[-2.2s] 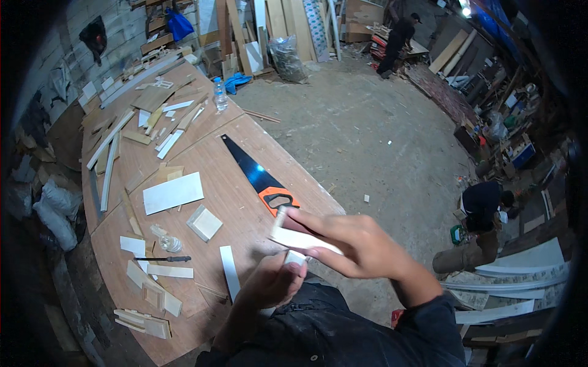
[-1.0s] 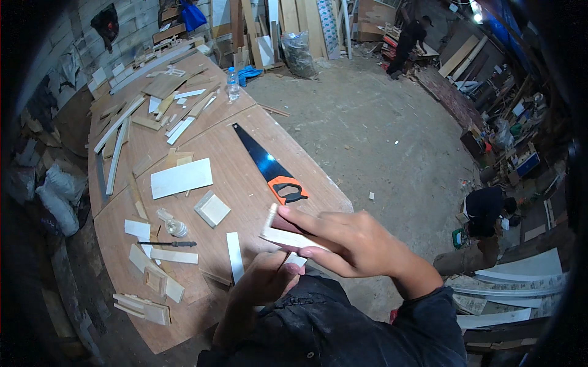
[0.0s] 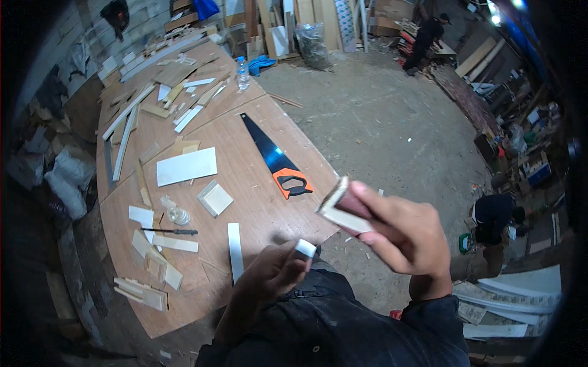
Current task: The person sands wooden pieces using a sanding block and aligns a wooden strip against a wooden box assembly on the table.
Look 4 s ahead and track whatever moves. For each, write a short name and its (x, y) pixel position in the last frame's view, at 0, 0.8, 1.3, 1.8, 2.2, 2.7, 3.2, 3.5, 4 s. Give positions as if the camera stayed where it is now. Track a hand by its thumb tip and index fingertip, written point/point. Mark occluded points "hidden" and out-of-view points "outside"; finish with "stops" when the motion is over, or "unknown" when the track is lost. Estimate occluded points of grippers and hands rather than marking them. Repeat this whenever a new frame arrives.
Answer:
sanding block with red sandpaper: (351, 209) (391, 180) (395, 162) (385, 169) (382, 169) (379, 165) (402, 149) (406, 154) (390, 119)
long pale wooden strip: (301, 253) (352, 255) (362, 215) (367, 245) (368, 245) (362, 243) (367, 206) (381, 232) (370, 192)
left hand: (295, 255)/(300, 269) (349, 203)/(352, 198) (367, 202)/(366, 204) (367, 201)/(364, 202) (367, 203)/(365, 209) (357, 195)/(360, 208) (372, 192)/(370, 206) (380, 186)/(379, 199) (375, 177)/(371, 198)
right hand: (356, 247)/(341, 200) (399, 204)/(401, 157) (394, 190)/(397, 148) (391, 192)/(384, 151) (393, 190)/(378, 155) (382, 186)/(371, 152) (406, 165)/(399, 128) (408, 172)/(407, 136) (394, 130)/(383, 101)

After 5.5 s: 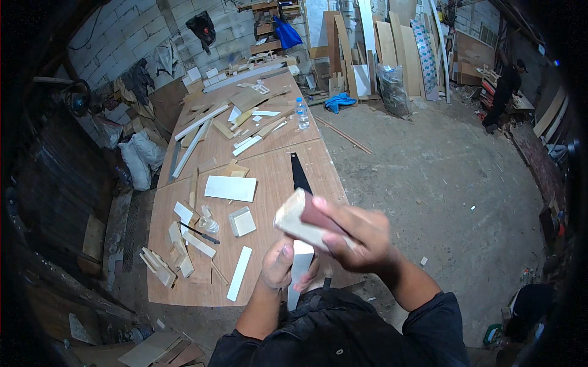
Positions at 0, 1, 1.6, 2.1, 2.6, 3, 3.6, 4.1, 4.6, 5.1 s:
sanding block with red sandpaper: (312, 221) (338, 207) (327, 230) (307, 259) (294, 252) stops
long pale wooden strip: (299, 272) (292, 280) (224, 269) (204, 270) (218, 246) (269, 256) (293, 224) stops
left hand: (279, 244)/(311, 245) (280, 263)/(280, 251) (163, 231)/(190, 219) (159, 241)/(177, 235) (186, 224)/(197, 220) (237, 238)/(244, 239) (237, 248)/(235, 243) (243, 245)/(238, 238) stops
right hand: (321, 234)/(315, 197) (329, 244)/(347, 204) (328, 234)/(334, 209) (310, 262)/(309, 246) (247, 281)/(244, 261) (294, 276)/(289, 262) (311, 217)/(301, 211) (311, 215)/(299, 210) stops

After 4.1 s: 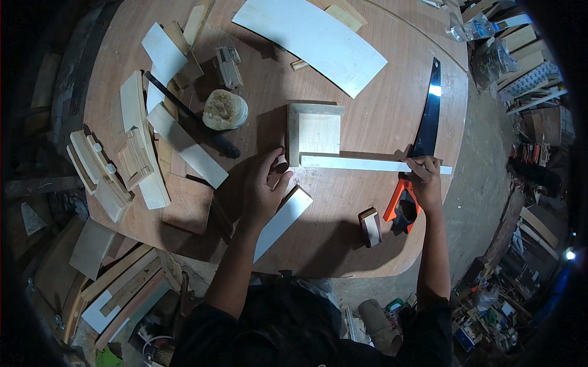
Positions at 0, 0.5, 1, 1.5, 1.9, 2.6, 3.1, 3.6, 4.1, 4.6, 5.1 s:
left hand: (290, 173)/(281, 151) (296, 171)/(282, 149) (298, 171)/(282, 152) (299, 169)/(283, 152) (300, 170)/(282, 153) (301, 172)/(282, 153) (302, 172)/(283, 154) (298, 172)/(283, 154) (297, 170)/(284, 154) (295, 173)/(281, 155) (292, 173)/(279, 153)
right hand: (412, 176)/(406, 160) (411, 174)/(404, 158) (411, 173)/(403, 155) (410, 170)/(403, 153) (413, 171)/(404, 152) (412, 168)/(405, 152) (408, 167)/(401, 150) (408, 167)/(401, 151) (409, 167)/(401, 150) (407, 166)/(400, 150) (380, 166)/(375, 151)

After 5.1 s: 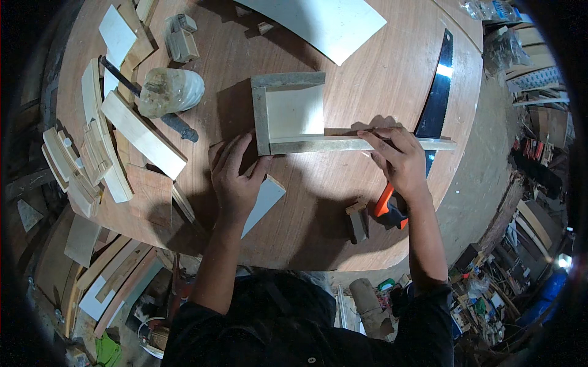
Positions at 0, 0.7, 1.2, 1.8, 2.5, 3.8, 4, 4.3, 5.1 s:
long pale wooden strip: (360, 144) (450, 191) (424, 199) (377, 207) (380, 155) (342, 185) (364, 182) (365, 175) (357, 168)
hand saw with orange handle: (429, 126) (433, 141) (442, 95) (445, 83) stops
left hand: (263, 156)/(247, 134) (396, 202)/(404, 186) (418, 160)/(426, 133) (285, 234)/(288, 227) (252, 175)/(225, 145) (189, 140)/(224, 118) (225, 159)/(234, 133) (259, 172)/(244, 138) (270, 169)/(249, 139)
right hand: (374, 152)/(367, 134) (459, 206)/(466, 192) (441, 212)/(446, 196) (381, 214)/(379, 198) (383, 166)/(383, 151) (353, 197)/(348, 176) (374, 192)/(371, 174) (379, 184)/(375, 166) (368, 179)/(362, 157)

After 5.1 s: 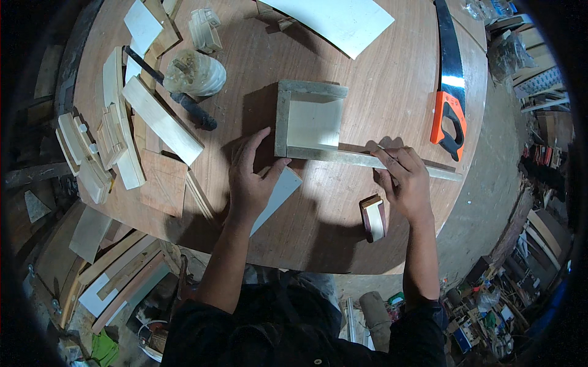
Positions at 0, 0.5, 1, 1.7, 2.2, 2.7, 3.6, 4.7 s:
long pale wooden strip: (372, 161) (372, 161) (371, 162) (367, 165) (361, 165) (355, 163) (355, 166) (356, 168)
left hand: (287, 161)/(266, 130) (284, 160)/(267, 132) (280, 162)/(267, 135) (276, 169)/(262, 144) (276, 174)/(260, 147) (278, 175)/(263, 147) stops
right hand: (384, 173)/(377, 150) (384, 173)/(377, 151) (385, 172)/(378, 151) (382, 174)/(374, 153) (363, 178)/(363, 149) (355, 174)/(348, 153) stops

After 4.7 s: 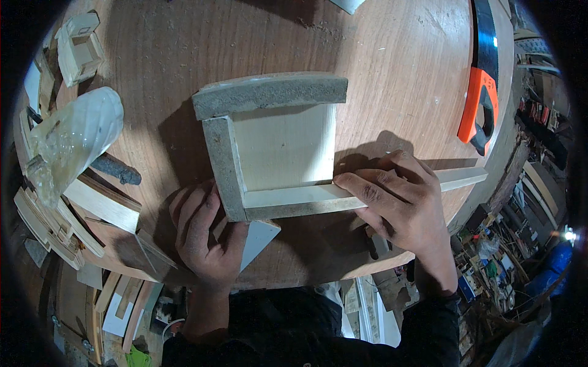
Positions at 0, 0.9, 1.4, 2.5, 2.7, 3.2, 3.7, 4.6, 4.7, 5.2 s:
long pale wooden strip: (354, 196) (352, 196) (351, 196) (353, 197) (352, 197) (351, 198) (354, 197) (432, 254) (449, 282) outside
thin pencil: hidden hidden hidden hidden hidden hidden hidden (472, 242) (480, 272) outside
left hand: (244, 217)/(216, 189) (244, 215)/(217, 189) (243, 215)/(217, 187) (247, 216)/(228, 186) (248, 217)/(228, 188) (249, 217)/(229, 187) (248, 216)/(228, 185) (160, 297)/(127, 268) (274, 365)/(240, 361) outside
right hand: (350, 204)/(343, 178) (347, 208)/(343, 179) (348, 208)/(343, 179) (347, 212)/(345, 183) (348, 211)/(346, 184) (347, 212)/(345, 184) (348, 212)/(347, 181) (416, 263)/(423, 245) (430, 291)/(441, 278) outside

